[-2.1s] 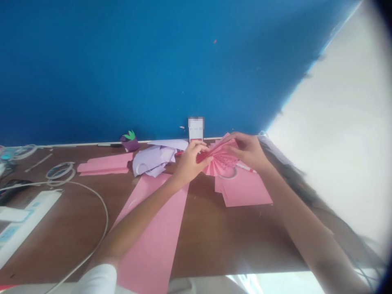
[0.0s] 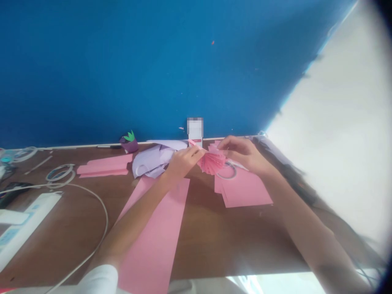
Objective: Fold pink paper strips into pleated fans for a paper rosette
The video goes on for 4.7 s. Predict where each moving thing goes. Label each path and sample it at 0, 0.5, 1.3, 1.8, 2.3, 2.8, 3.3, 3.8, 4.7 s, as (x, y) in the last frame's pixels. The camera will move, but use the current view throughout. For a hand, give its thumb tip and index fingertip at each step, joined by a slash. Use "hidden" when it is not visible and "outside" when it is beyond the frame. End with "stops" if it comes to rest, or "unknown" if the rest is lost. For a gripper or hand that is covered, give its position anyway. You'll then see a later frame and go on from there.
left hand: (196, 154)/(202, 154) (195, 153)/(202, 152) (203, 157)/(208, 156) (203, 158)/(209, 155) (204, 158)/(211, 153) (202, 156)/(209, 152) (208, 160)/(214, 155) (210, 158)/(211, 142) (206, 151)/(205, 150)
right hand: (222, 152)/(219, 152) (221, 155)/(218, 154) (212, 148)/(211, 145) (211, 152)/(208, 148) (211, 152)/(208, 150) (213, 156)/(212, 155) (216, 148)/(216, 147) (215, 148)/(215, 147) (209, 155)/(210, 153)

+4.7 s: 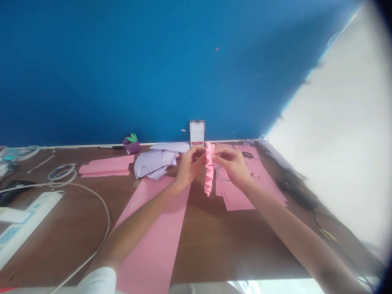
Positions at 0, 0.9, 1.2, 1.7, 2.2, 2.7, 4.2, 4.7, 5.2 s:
right hand: (212, 157)/(213, 156) (212, 157)/(210, 158) (212, 157)/(211, 157) (217, 157)/(216, 161) (216, 157)/(219, 164) (216, 156)/(220, 164) (216, 158)/(217, 165) (212, 157)/(210, 157) (212, 157)/(210, 160)

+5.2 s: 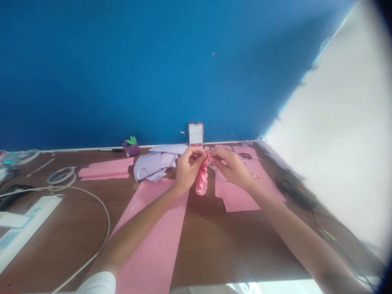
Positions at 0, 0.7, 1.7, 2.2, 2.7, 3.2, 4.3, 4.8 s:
pink pleated paper fan: (203, 171) (208, 169) (217, 158) (211, 159) (218, 154) (214, 153) (200, 154) (206, 150)
left hand: (206, 155)/(204, 154) (206, 158)/(210, 157) (206, 154)/(202, 145) (205, 154)/(198, 143) (205, 156)/(205, 155) (210, 157)/(207, 161) (198, 159)/(197, 165) (200, 152)/(181, 139)
right hand: (211, 159)/(209, 161) (212, 157)/(209, 157) (224, 151)/(227, 151) (214, 161)/(215, 160) (218, 157)/(220, 153) (215, 160)/(215, 156) (213, 158)/(207, 155) (218, 151)/(214, 152)

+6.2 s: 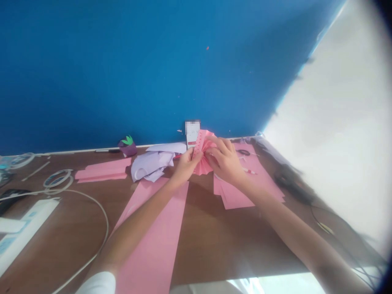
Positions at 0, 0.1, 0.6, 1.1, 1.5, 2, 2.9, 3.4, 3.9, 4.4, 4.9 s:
left hand: (203, 151)/(205, 148) (202, 151)/(205, 148) (202, 151)/(205, 151) (204, 153)/(207, 152) (205, 157)/(205, 151) (203, 155)/(204, 150) (201, 159)/(202, 151) (202, 159)/(203, 151) (204, 156)/(202, 150) (204, 158)/(203, 150) (203, 162)/(205, 153)

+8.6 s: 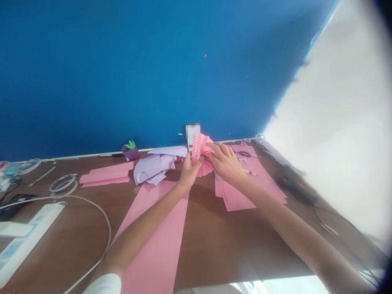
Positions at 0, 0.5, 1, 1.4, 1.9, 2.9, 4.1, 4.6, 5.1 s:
pink pleated paper fan: (202, 154) (202, 154) (204, 155) (205, 156) (205, 156) (208, 161) (207, 161) (208, 164) (209, 165)
left hand: (203, 156)/(200, 152) (202, 156)/(200, 151) (204, 157)/(203, 150) (203, 159)/(204, 150) (205, 159)/(200, 152) (207, 160)/(206, 154) (207, 161)/(204, 154) (207, 162)/(207, 153) (210, 163)/(209, 156)

